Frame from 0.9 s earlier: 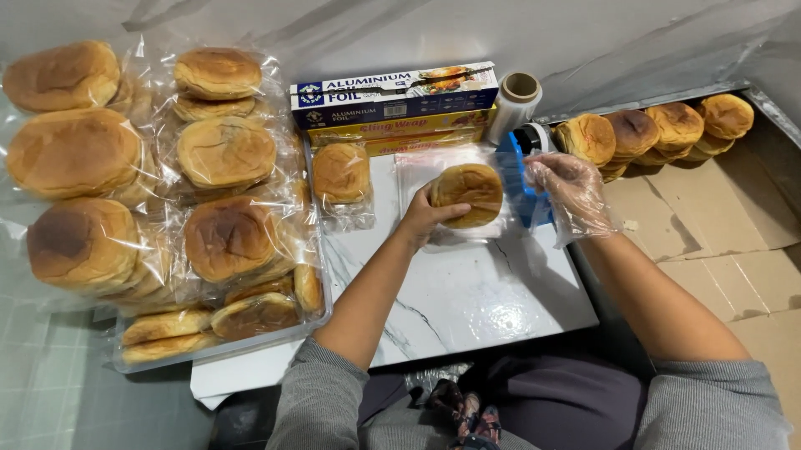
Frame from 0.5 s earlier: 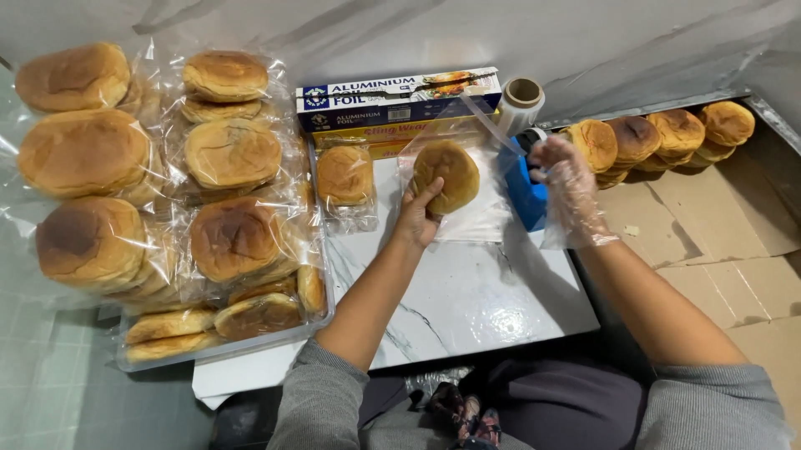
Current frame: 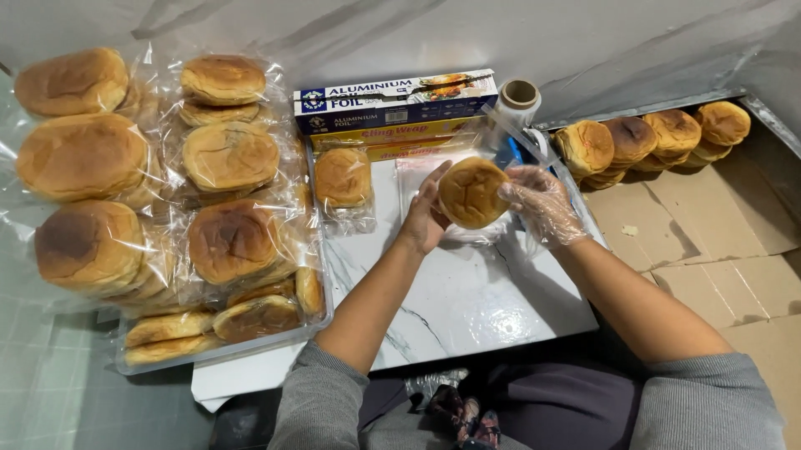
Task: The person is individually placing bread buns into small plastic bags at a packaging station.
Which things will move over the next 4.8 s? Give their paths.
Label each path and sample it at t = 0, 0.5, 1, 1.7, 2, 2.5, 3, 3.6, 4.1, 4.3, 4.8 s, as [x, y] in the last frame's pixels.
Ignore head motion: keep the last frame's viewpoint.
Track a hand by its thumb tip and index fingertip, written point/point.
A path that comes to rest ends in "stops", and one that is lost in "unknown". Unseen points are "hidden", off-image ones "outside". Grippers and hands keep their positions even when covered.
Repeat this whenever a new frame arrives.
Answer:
bread bun in a clear plastic bag: [473, 193] [471, 224] [466, 209] [462, 191] [464, 195] [466, 199] [465, 199] [464, 196] [463, 192] [463, 190] [463, 173]
left hand: [435, 183]/[444, 165] [440, 178]/[446, 181] [426, 168]/[433, 172] [431, 174]/[433, 183] [432, 178]/[434, 191] [437, 187]/[428, 197] [432, 198]/[429, 185] [430, 197]/[429, 185] [430, 189]/[431, 180] [428, 181]/[430, 175] [457, 202]/[443, 172]
right hand: [497, 183]/[508, 166] [489, 206]/[495, 185] [506, 186]/[511, 185] [491, 192]/[496, 186] [500, 190]/[500, 189] [504, 203]/[510, 180] [501, 209]/[512, 208] [476, 228]/[464, 214] [469, 214]/[463, 197] [465, 205]/[464, 191] [480, 183]/[480, 164]

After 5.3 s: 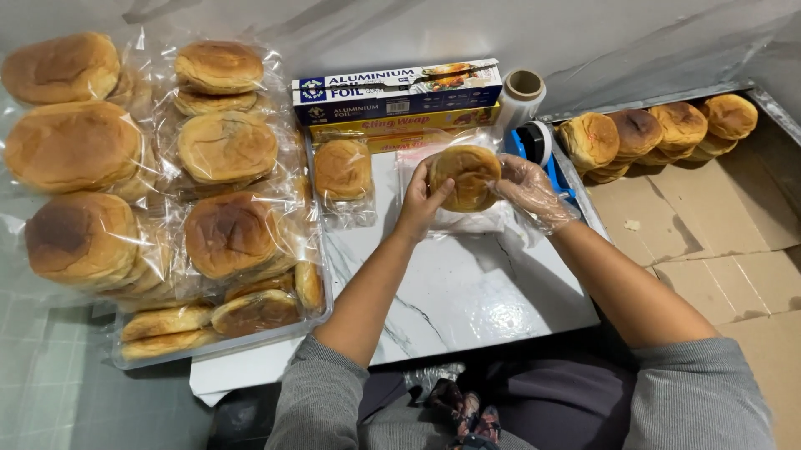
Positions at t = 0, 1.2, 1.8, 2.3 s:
bread bun in a clear plastic bag: [464, 177] [481, 222] [484, 220] [458, 177]
left hand: [454, 179]/[442, 151] [484, 241]/[483, 181] [490, 239]/[485, 177] [461, 186]/[435, 149]
right hand: [482, 183]/[480, 161] [483, 193]/[486, 178] [500, 185]/[502, 181] [488, 204]/[491, 170]

